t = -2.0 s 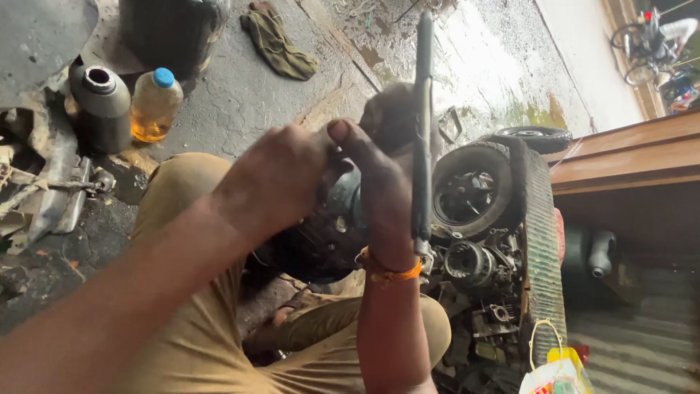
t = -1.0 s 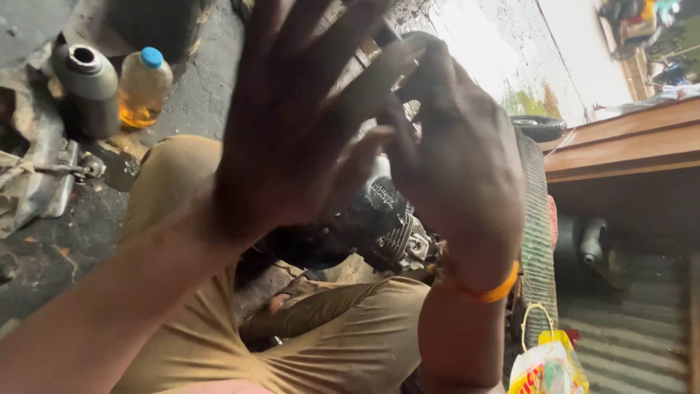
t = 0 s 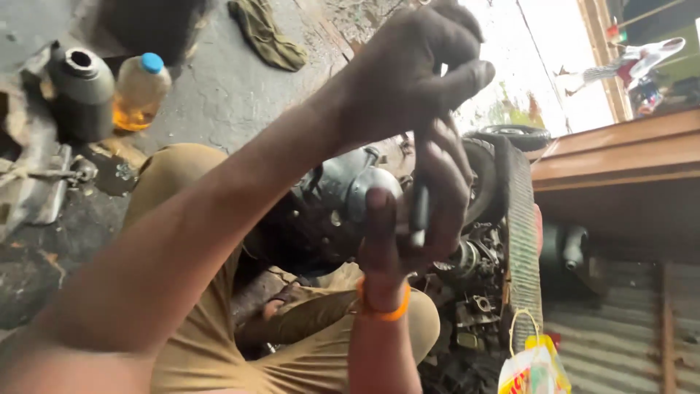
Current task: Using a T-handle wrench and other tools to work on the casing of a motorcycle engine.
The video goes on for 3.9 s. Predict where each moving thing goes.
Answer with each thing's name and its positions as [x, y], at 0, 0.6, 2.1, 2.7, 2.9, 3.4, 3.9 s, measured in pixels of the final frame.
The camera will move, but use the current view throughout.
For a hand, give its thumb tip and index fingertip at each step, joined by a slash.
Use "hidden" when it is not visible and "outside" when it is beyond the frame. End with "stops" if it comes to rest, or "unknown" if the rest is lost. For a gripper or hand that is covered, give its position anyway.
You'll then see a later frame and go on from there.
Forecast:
T-handle socket wrench with black grip: [421, 142] [430, 147] [426, 160] [410, 153] [405, 151] [400, 162] [411, 150]
left hand: [486, 73]/[446, 97] [470, 106]/[471, 1] [364, 190]/[374, 176] [356, 192]/[374, 150] [363, 197]/[372, 130] [371, 190]/[364, 139] [383, 178]/[387, 166]
right hand: [385, 188]/[428, 151] [399, 223]/[422, 115] [466, 143]/[483, 106] [422, 162]/[447, 94] [410, 156]/[414, 129] [417, 158]/[418, 133] [408, 141]/[422, 126]

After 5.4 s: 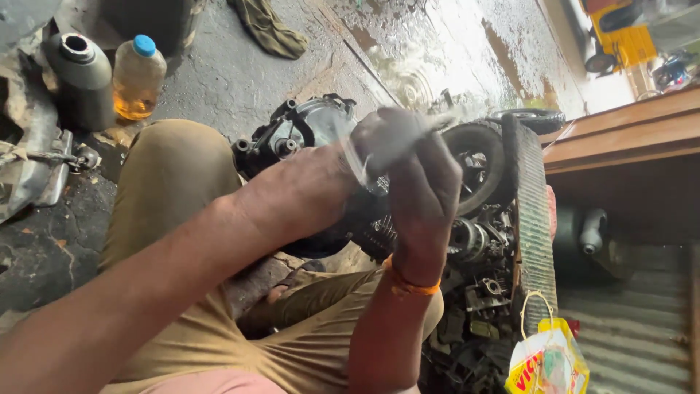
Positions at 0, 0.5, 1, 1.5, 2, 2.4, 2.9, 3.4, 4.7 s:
T-handle socket wrench with black grip: [377, 148] [382, 139] [367, 157] [374, 150] [363, 164] [368, 149] [369, 143] [402, 139] [435, 175]
left hand: [338, 170]/[360, 123] [343, 163]/[361, 123] [354, 183]/[345, 112] [341, 183]/[331, 169] [327, 185]/[323, 177] [325, 180]/[317, 172] [322, 173]/[319, 161] [366, 163]/[368, 154] [403, 193]/[418, 170]
right hand: [391, 131]/[397, 104] [393, 155]/[421, 94] [434, 143]/[397, 67] [398, 94]/[420, 70] [333, 101]/[329, 78] [349, 106]/[413, 75] [396, 67]/[409, 104] [441, 120]/[501, 105] [454, 163]/[480, 124]

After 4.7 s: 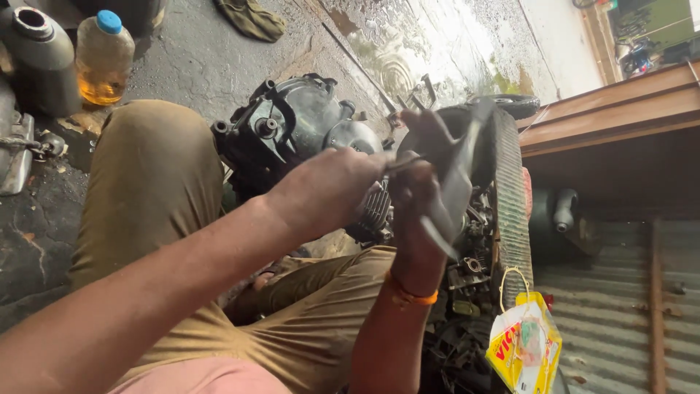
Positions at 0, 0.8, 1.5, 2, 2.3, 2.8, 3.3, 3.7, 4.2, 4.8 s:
T-handle socket wrench with black grip: [400, 163] [399, 164] [398, 161] [402, 175] [399, 158] [402, 153] [403, 168] [443, 158] [442, 182] [437, 209]
left hand: [370, 182]/[385, 158] [384, 169]/[381, 159] [369, 184]/[369, 162] [363, 186]/[369, 173] [375, 192]/[373, 157] [436, 181]/[436, 95] [485, 109]/[481, 150] [457, 180]/[462, 138] [397, 197]/[409, 194] [407, 216]/[399, 193]
right hand: [415, 151]/[442, 109] [410, 142]/[435, 151] [412, 157]/[416, 149] [418, 150]/[436, 157] [420, 154]/[418, 136] [399, 164]/[413, 144] [401, 174]/[395, 177] [417, 169]/[436, 154] [442, 181]/[459, 167] [435, 183]/[443, 192]

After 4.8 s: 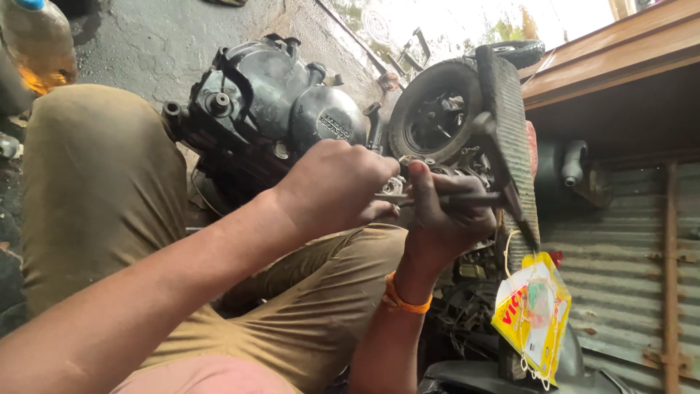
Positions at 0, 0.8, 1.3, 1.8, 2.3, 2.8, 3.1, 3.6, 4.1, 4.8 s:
T-handle socket wrench with black grip: [421, 200] [425, 172] [422, 172] [418, 166] [416, 173] [412, 207] [406, 188] [411, 193] [406, 176] [415, 191]
left hand: [388, 211]/[378, 185] [381, 185]/[396, 167] [374, 192]/[406, 148] [381, 188]/[398, 169] [392, 198]/[402, 154] [387, 203]/[409, 166] [382, 198]/[399, 148] [394, 209]/[392, 203] [390, 196]/[386, 188] [387, 207]/[392, 207]
right hand: [419, 170]/[428, 180] [458, 179]/[463, 126] [441, 169]/[460, 141] [432, 157]/[431, 145] [433, 165]/[446, 153] [454, 177]/[448, 161] [430, 197]/[419, 165] [440, 198]/[438, 163] [447, 187]/[463, 148] [513, 173]/[533, 132]

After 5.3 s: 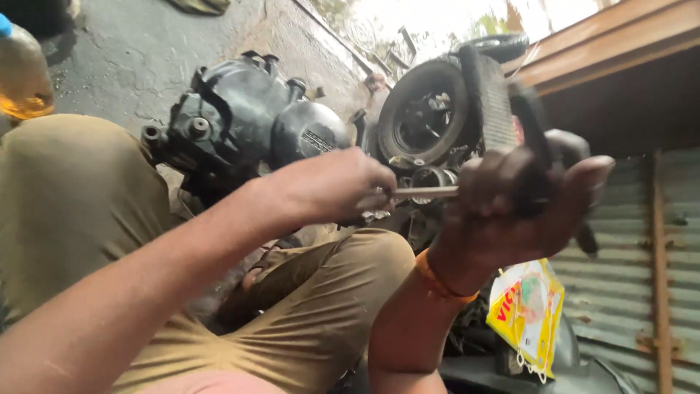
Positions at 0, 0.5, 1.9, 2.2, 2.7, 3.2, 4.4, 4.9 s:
T-handle socket wrench with black grip: [432, 193] [432, 182] [429, 164] [421, 149] [423, 151] [419, 151] [394, 120] [410, 89]
left hand: [382, 205]/[383, 202] [389, 197]/[393, 193] [382, 181]/[386, 178] [383, 173]/[389, 169] [375, 171]/[380, 168] [377, 175]/[370, 170] [361, 159]/[361, 154] [345, 117]/[347, 107]
right hand: [606, 177]/[537, 149] [569, 149]/[514, 137] [575, 134]/[520, 98] [532, 114]/[500, 101] [517, 115]/[502, 100] [501, 121]/[502, 105] [547, 49]/outside [519, 93]/[493, 68]

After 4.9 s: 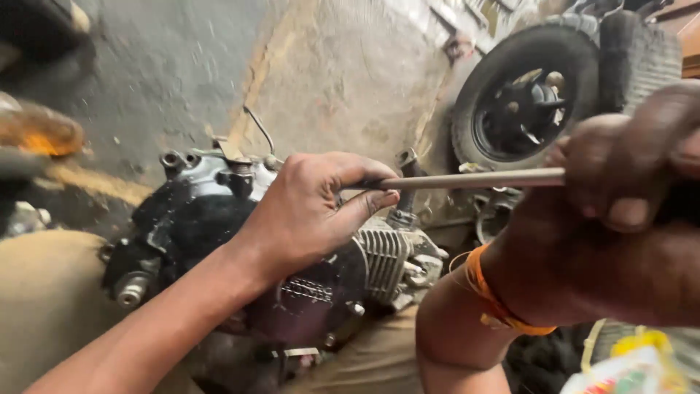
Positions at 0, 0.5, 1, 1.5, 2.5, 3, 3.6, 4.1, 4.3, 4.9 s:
T-handle socket wrench with black grip: [487, 180] [402, 246] [322, 207] [302, 195] [276, 161] [286, 193] [210, 189] [193, 177] [228, 190] [232, 203]
left hand: [388, 200]/[392, 183] [348, 222]/[355, 201] [316, 197]/[316, 192] [307, 197]/[314, 192] [267, 150]/[256, 203] [255, 204]/[274, 225] [260, 206]/[268, 213] [252, 194]/[270, 197] [243, 185]/[258, 196] [273, 208]/[274, 215]
right hand: [688, 227]/[638, 175] [448, 274]/[456, 263] [334, 242]/[341, 217] [318, 223]/[300, 187] [306, 232]/[327, 242] [290, 225]/[311, 228] [202, 221]/[216, 213] [188, 131]/[146, 177] [177, 206]/[182, 286] [158, 232]/[189, 261]

